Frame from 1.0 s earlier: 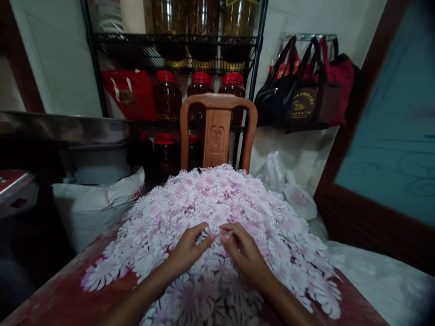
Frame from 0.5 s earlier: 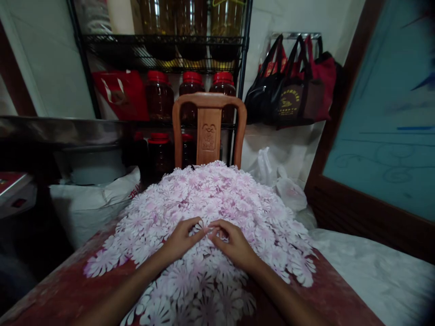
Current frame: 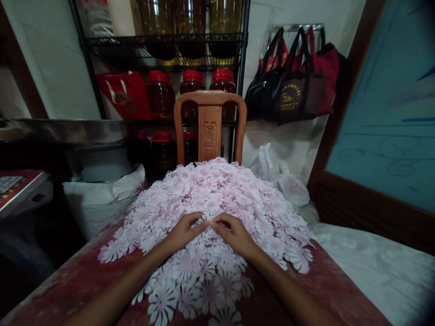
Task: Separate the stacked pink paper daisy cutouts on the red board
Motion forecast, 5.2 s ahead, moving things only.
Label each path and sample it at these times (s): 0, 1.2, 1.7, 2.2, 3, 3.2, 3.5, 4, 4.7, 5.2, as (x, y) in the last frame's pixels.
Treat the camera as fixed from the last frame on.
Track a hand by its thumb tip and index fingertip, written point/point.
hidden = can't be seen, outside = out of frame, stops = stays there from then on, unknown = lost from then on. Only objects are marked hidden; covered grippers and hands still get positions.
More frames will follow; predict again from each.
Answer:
left hand: (209, 222)/(203, 229) (209, 226)/(203, 230) (209, 223)/(206, 228) (209, 223)/(211, 217) (208, 224)/(206, 225) (206, 226)/(207, 221) (206, 221)/(206, 220) (200, 227)/(204, 219) (203, 229)/(206, 229) (202, 230)/(207, 231)
right hand: (212, 224)/(212, 227) (212, 227)/(215, 226) (214, 224)/(215, 210) (222, 217)/(221, 206) (209, 233)/(206, 231) (215, 224)/(213, 224) (208, 236)/(207, 222) (225, 214)/(225, 215) (209, 240)/(206, 233) (210, 238)/(208, 233)

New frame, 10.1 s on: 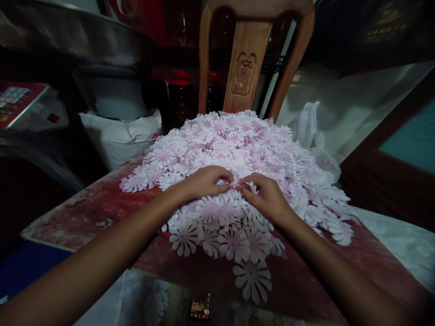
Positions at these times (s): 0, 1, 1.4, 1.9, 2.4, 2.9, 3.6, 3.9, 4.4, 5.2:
pink paper daisy cutout: hidden (237, 167) (234, 174) (226, 181) (232, 173) (232, 169) (233, 179) (235, 179) (263, 162) hidden
left hand: (232, 188)/(233, 186) (236, 169)/(235, 170) (226, 168)/(224, 165) (220, 189)/(216, 187) (227, 172)/(226, 165) (227, 169)/(223, 170) (233, 182)/(231, 181) (233, 182)/(231, 180) (204, 159)/(202, 153) (240, 174)/(236, 175)
right hand: (240, 187)/(237, 187) (240, 182)/(243, 161) (248, 181)/(244, 177) (238, 183)/(235, 185) (241, 179)/(241, 180) (249, 178)/(247, 162) (239, 186)/(235, 182) (241, 185)/(236, 180) (265, 168)/(262, 162) (238, 181)/(240, 171)

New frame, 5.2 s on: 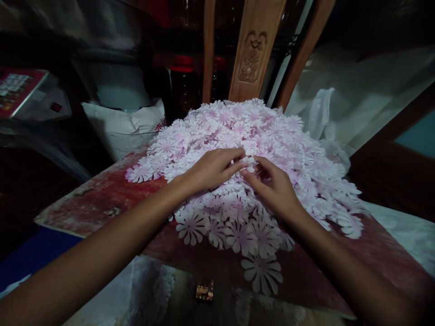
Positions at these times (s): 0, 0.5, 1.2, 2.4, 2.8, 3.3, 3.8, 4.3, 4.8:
left hand: (247, 164)/(243, 166) (245, 165)/(233, 170) (247, 167)/(245, 168) (246, 173)/(243, 173) (246, 172)/(244, 172) (247, 172)/(244, 171) (246, 172)/(243, 173) (246, 168)/(240, 171) (249, 168)/(243, 169)
right hand: (245, 171)/(247, 162) (251, 169)/(252, 169) (252, 171)/(252, 164) (250, 175)/(249, 174) (250, 175)/(249, 174) (250, 175)/(248, 173) (250, 174)/(249, 172) (253, 173)/(252, 168) (255, 169)/(256, 168)

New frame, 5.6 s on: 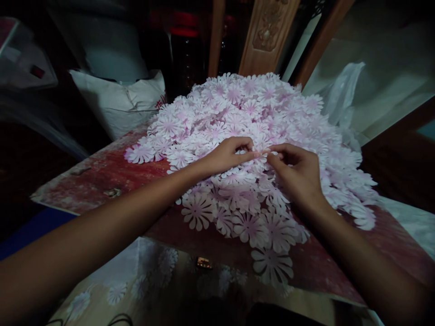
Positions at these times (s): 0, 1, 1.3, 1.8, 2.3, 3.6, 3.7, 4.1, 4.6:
left hand: (264, 156)/(252, 158) (264, 157)/(244, 160) (264, 158)/(244, 160) (261, 160)/(244, 161) (262, 159)/(243, 160) (259, 160)/(247, 162) stops
right hand: (267, 155)/(266, 152) (264, 157)/(263, 157) stops

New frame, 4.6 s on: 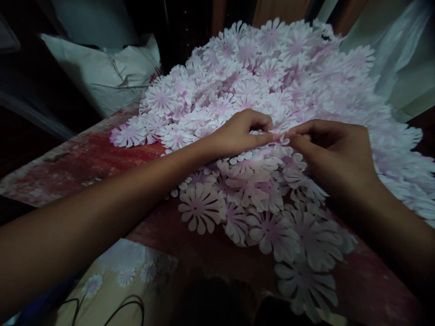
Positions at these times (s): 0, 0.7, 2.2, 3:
pink paper daisy cutout: (281, 135) (285, 130) (272, 135) (272, 133)
left hand: (286, 139)/(265, 143) (282, 138)/(265, 143) (272, 136)/(265, 140) (275, 136)/(266, 141)
right hand: (287, 138)/(284, 139) (292, 132)/(292, 122) (276, 137)/(273, 130) unknown

